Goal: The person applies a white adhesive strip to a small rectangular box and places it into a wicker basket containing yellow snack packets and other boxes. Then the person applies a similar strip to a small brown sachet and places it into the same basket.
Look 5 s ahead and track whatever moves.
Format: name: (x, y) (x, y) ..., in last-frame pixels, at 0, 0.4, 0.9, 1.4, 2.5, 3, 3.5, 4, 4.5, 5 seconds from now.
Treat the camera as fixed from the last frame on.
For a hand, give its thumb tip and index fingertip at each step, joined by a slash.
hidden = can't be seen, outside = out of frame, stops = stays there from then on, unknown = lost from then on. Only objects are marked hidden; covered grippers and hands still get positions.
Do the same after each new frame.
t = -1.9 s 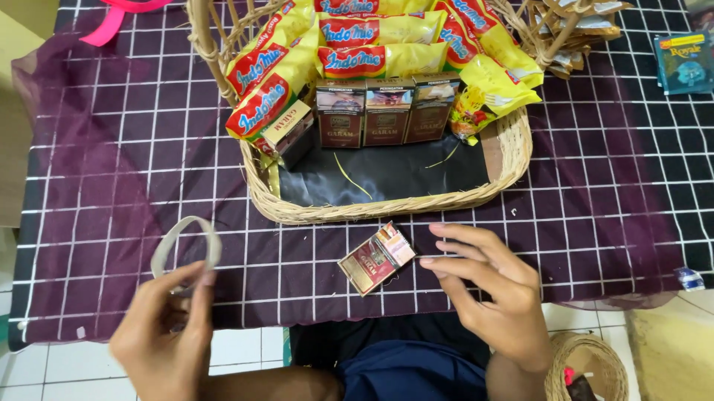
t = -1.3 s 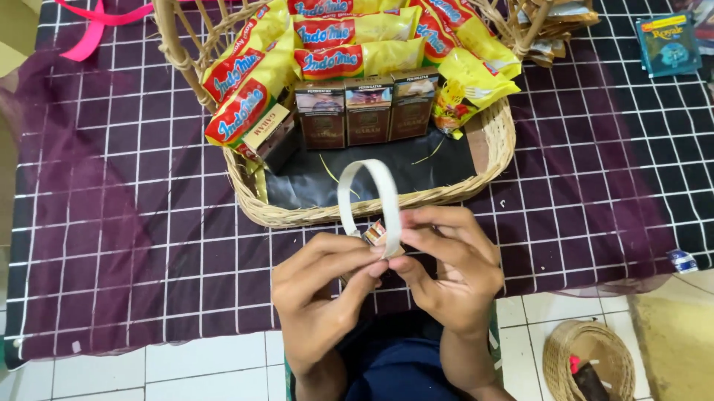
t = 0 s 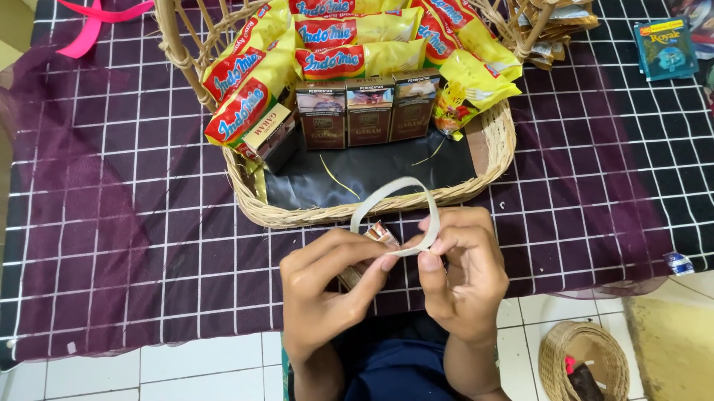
maroon and gold cigarette box: (374, 245) (374, 245) (374, 245) (374, 245) (374, 245) (374, 245) (374, 245) (374, 245) (365, 268) (393, 221)
thin roll of white tape: (395, 217) (376, 210) (366, 203) (374, 202) (374, 191) (314, 189) (228, 219) (221, 240) stops
small white adhesive strip: hidden hidden hidden hidden hidden hidden (417, 265) (404, 256) (439, 254) (394, 250)
left hand: (394, 253)/(391, 253) (382, 243)/(380, 245) (379, 245)/(380, 240) (382, 247)/(384, 242) (383, 235)/(386, 233) (315, 233)/(319, 229) (204, 251)/(229, 247) (324, 275)/(293, 236) (363, 303)/(350, 248) (389, 252)/(380, 212)
right hand: (427, 254)/(432, 247) (420, 257)/(431, 253) (388, 257)/(412, 246) (404, 238)/(406, 237) (424, 218)/(405, 235) (384, 285)/(394, 301) (428, 271)/(433, 262) (406, 260)/(448, 244) (447, 253)/(455, 247) (404, 255)/(416, 250)

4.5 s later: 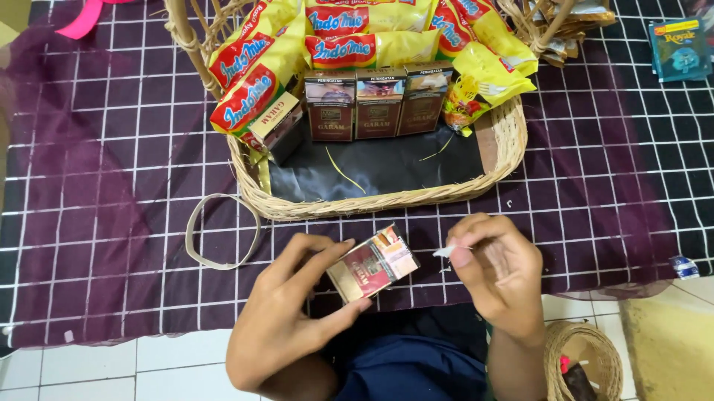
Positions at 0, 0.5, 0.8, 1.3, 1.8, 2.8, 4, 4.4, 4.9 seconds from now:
maroon and gold cigarette box: (373, 265) (407, 215) (407, 211) (408, 213) (449, 215) (438, 199) (435, 206) (444, 201) (450, 216)
small white adhesive strip: (444, 252) (398, 247) (393, 236) (405, 235) (418, 234) hidden hidden hidden hidden
left hand: (365, 300)/(353, 244) (393, 249)/(387, 208) (395, 246)/(387, 209) (394, 249)/(383, 214) (409, 238)/(412, 211) (420, 247)/(401, 217) (423, 258)/(430, 241) (412, 239)/(409, 206) (423, 264)/(440, 246)
right hand: (452, 252)/(460, 246) (408, 253)/(420, 247) (404, 239)/(419, 239) (401, 234)/(464, 201) (435, 222)/(477, 193) (430, 237)/(503, 228) (428, 254)/(489, 256) (428, 242)/(487, 247) (438, 269)/(495, 284)

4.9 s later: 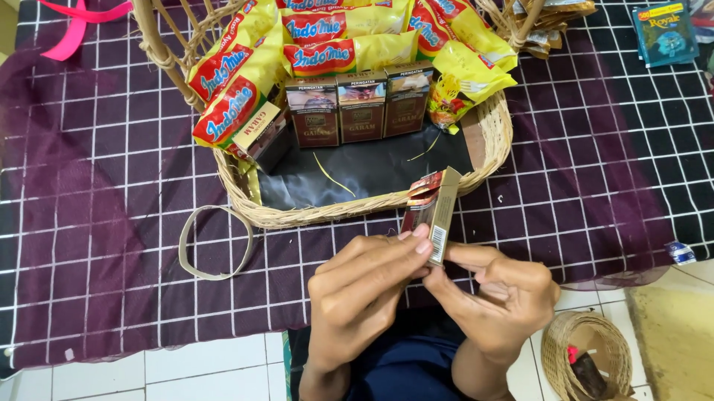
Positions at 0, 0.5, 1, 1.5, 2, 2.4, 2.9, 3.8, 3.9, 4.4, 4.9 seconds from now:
maroon and gold cigarette box: (433, 214) (428, 216) (433, 220) (432, 215) (434, 216) (442, 227) (439, 227) (433, 220) (430, 220) (433, 221) (443, 227)
left hand: (414, 262)/(428, 244) (404, 253)/(403, 233) (415, 262)/(419, 245) (415, 257)/(408, 229) (424, 266)/(420, 246) (423, 269)/(419, 243) (420, 266)/(410, 238) (412, 259)/(401, 231) (413, 260)/(400, 231) (417, 266)/(399, 238) (398, 255)/(399, 244)
right hand: (430, 267)/(487, 279) (418, 253)/(471, 265) (425, 261)/(477, 265) (423, 259)/(477, 269) (417, 267)/(485, 284) (423, 265)/(483, 285) (428, 259)/(478, 283) (427, 260)/(458, 271) (422, 259)/(456, 268) (421, 259)/(449, 270) (468, 243)/(504, 214)

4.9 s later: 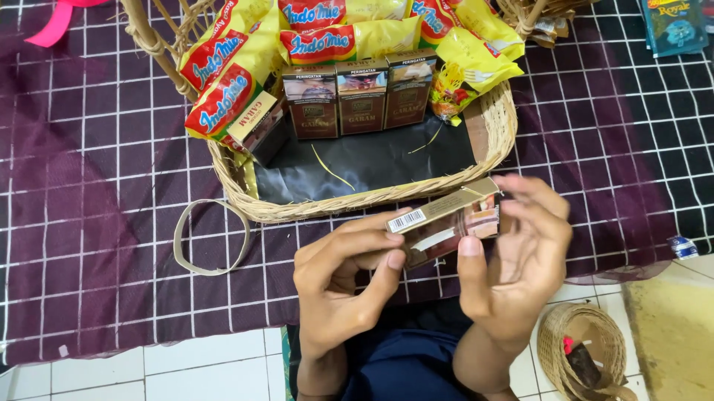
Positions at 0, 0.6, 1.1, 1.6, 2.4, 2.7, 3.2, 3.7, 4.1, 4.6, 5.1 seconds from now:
maroon and gold cigarette box: (445, 222) (455, 220) (434, 203) (433, 195) (435, 196) (447, 209) (446, 210) (445, 205) (446, 204) (445, 203) (460, 214)
left hand: (399, 250)/(399, 240) (424, 243)/(416, 240) (398, 235)/(397, 212) (405, 239)/(397, 211) (404, 241)/(408, 221) (407, 247)/(415, 225) (416, 250)/(413, 220) (409, 250)/(421, 243) (415, 249)/(421, 234) (407, 246)/(412, 236) (406, 259)/(438, 267)
right hand: (470, 239)/(507, 208) (453, 240)/(507, 200) (435, 235)/(466, 235) (418, 244)/(460, 232) (417, 249)/(469, 255) (424, 250)/(474, 269) (427, 246)/(467, 266) (431, 246)/(460, 263) (434, 245)/(460, 261) (441, 253)/(470, 249) (441, 253)/(464, 193)

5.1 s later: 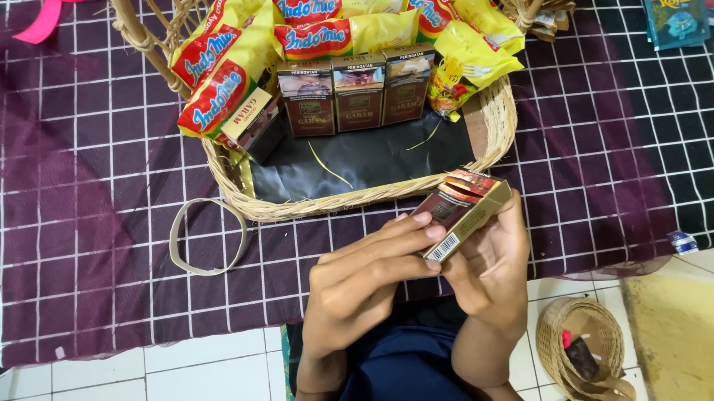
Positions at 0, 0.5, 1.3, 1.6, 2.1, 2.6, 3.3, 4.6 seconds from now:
maroon and gold cigarette box: (460, 212) (458, 215) (450, 207) (435, 196) (411, 198) (403, 190) (464, 205) (489, 91)
small white adhesive strip: hidden hidden (442, 234) (442, 234) (469, 242) hidden hidden hidden
left hand: (405, 258)/(438, 266) (403, 263)/(437, 267) (406, 248)/(431, 254) (390, 238)/(407, 239) (379, 227)/(375, 235) (367, 226)/(371, 226) (457, 279)/(444, 283) (482, 88)/(489, 58)
right hand: (441, 251)/(464, 190) (443, 250)/(462, 184) (448, 242)/(475, 233) (444, 248)/(459, 234) (471, 250)/(459, 235) (707, 388)/outside (489, 224)/(498, 171) (520, 78)/(535, 52)

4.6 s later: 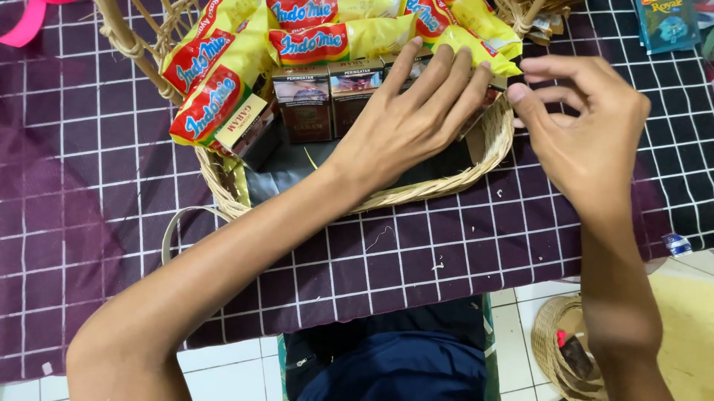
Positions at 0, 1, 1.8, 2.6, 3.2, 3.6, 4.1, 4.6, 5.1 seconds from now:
left hand: (475, 95)/(481, 65) (452, 89)/(472, 68) (454, 88)/(465, 73) (453, 86)/(461, 75) (452, 82)/(467, 69) (452, 84)/(468, 69) stops
right hand: (512, 84)/(527, 59) (465, 121)/(515, 57) (453, 120)/(489, 46) (449, 114)/(480, 44) (451, 115)/(482, 43) (449, 114)/(482, 44) (448, 120)/(479, 42) (446, 115)/(483, 48) (450, 114)/(481, 45)

